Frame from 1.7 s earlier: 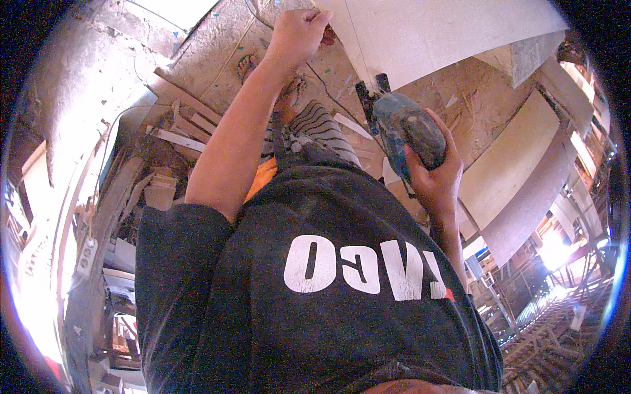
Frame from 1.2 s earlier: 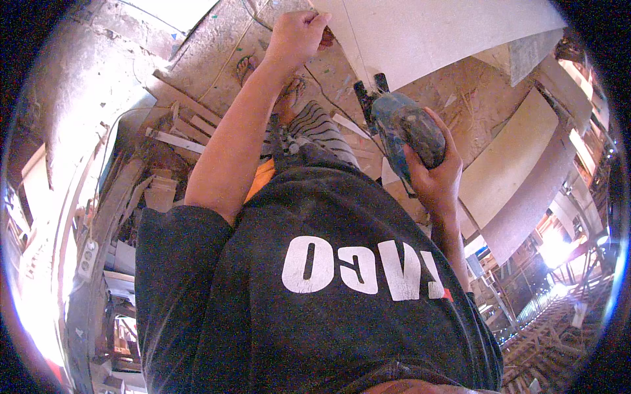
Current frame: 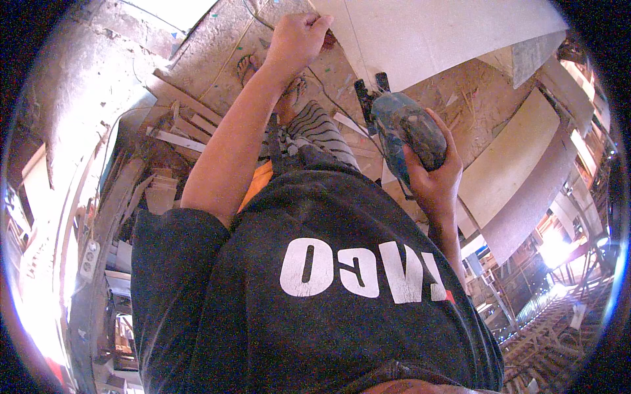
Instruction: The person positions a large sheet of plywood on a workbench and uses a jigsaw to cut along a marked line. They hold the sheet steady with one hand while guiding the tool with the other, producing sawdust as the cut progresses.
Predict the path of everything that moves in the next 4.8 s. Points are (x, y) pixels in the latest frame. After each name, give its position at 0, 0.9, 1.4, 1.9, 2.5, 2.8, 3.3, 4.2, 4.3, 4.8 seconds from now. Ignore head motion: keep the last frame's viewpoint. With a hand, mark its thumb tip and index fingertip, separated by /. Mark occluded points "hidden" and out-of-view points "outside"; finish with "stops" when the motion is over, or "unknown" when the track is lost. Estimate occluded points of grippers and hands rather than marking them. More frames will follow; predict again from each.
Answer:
blue and black jigsaw: (404, 130) (403, 128) (403, 126) (405, 125) (407, 124) (404, 124) (403, 121) (401, 117) stops
left hand: (329, 20)/(323, 31) (329, 21)/(323, 34) (330, 21)/(325, 34) (333, 25)/(326, 33) outside outside stops
right hand: (409, 146)/(424, 113) (408, 144)/(424, 110) (407, 141)/(424, 108) (409, 141)/(426, 107) (411, 144)/(424, 105) (409, 142)/(423, 104) (409, 140)/(422, 102) (406, 135)/(419, 98) (407, 136)/(419, 97) unknown

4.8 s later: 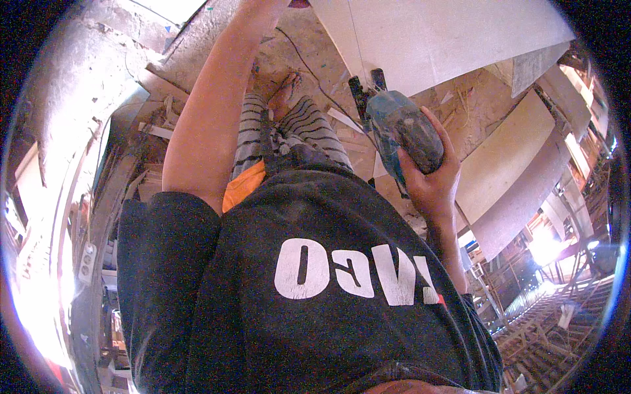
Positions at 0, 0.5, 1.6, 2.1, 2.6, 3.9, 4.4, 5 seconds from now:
blue and black jigsaw: (400, 130) (399, 128) (400, 126) (400, 125) (400, 121) (401, 116) (400, 114) (400, 110)

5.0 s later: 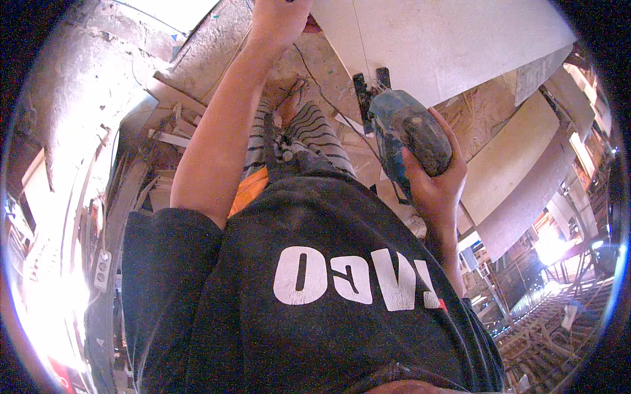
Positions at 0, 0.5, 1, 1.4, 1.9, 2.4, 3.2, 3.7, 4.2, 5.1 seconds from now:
blue and black jigsaw: (405, 132) (405, 130) (407, 133) (406, 129) (403, 127) (404, 125) (402, 122) (401, 119) (401, 117) (402, 112)
right hand: (406, 148)/(427, 110) (408, 148)/(427, 110) (411, 151)/(427, 111) (411, 149)/(426, 108) (407, 146)/(423, 106) (405, 143)/(425, 104) (404, 141)/(426, 100) (404, 137)/(423, 97) (403, 134)/(424, 96) (404, 126)/(426, 89)

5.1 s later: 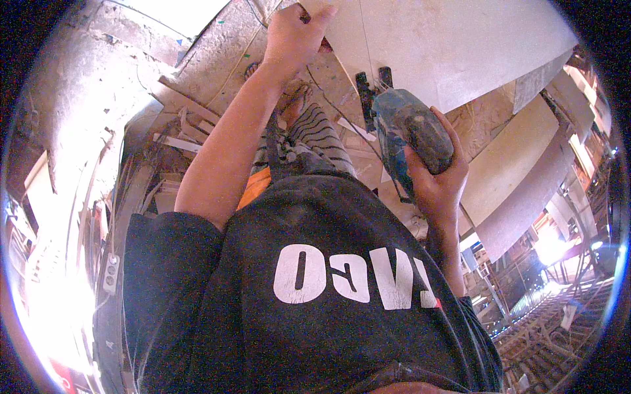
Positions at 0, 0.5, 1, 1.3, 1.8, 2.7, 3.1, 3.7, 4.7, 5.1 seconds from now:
blue and black jigsaw: (407, 131) (407, 129) (408, 126) (408, 125) (408, 122) (403, 114) (402, 113) (403, 116) (405, 121) (403, 111)
left hand: (328, 8)/(320, 17) (329, 8)/(322, 15) (333, 8)/(325, 19) (335, 13)/(326, 20) (335, 14)/(324, 22) (329, 14)/(314, 20) outside outside stops
right hand: (408, 145)/(430, 109) (410, 144)/(430, 108) (410, 141)/(429, 104) (410, 139)/(429, 102) (409, 137)/(429, 101) (405, 129)/(426, 91) (396, 126)/(425, 89) (402, 130)/(428, 95) (403, 132)/(431, 97) (401, 122)/(429, 89)

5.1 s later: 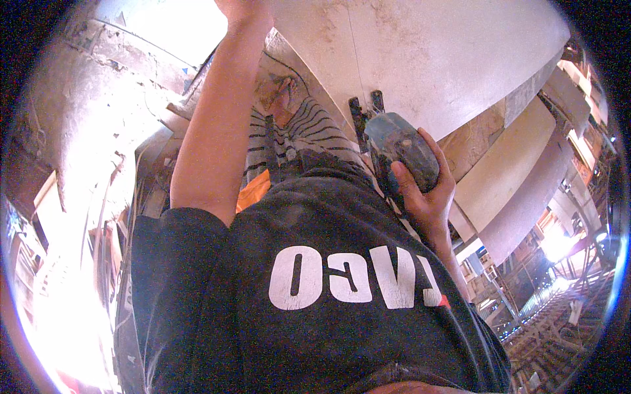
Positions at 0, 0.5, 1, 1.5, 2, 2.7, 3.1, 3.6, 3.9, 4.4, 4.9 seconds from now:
blue and black jigsaw: (396, 152) (397, 149) (397, 147) (398, 144) (399, 141) (399, 137) (397, 134) (397, 132) (398, 130) (397, 127) (397, 124)
right hand: (394, 163)/(419, 130) (395, 160)/(420, 127) (395, 157)/(418, 125) (396, 156)/(418, 123) (397, 153)/(420, 121) (396, 148)/(421, 117) (395, 145)/(419, 113) (396, 143)/(419, 109) (395, 141)/(419, 107) unknown

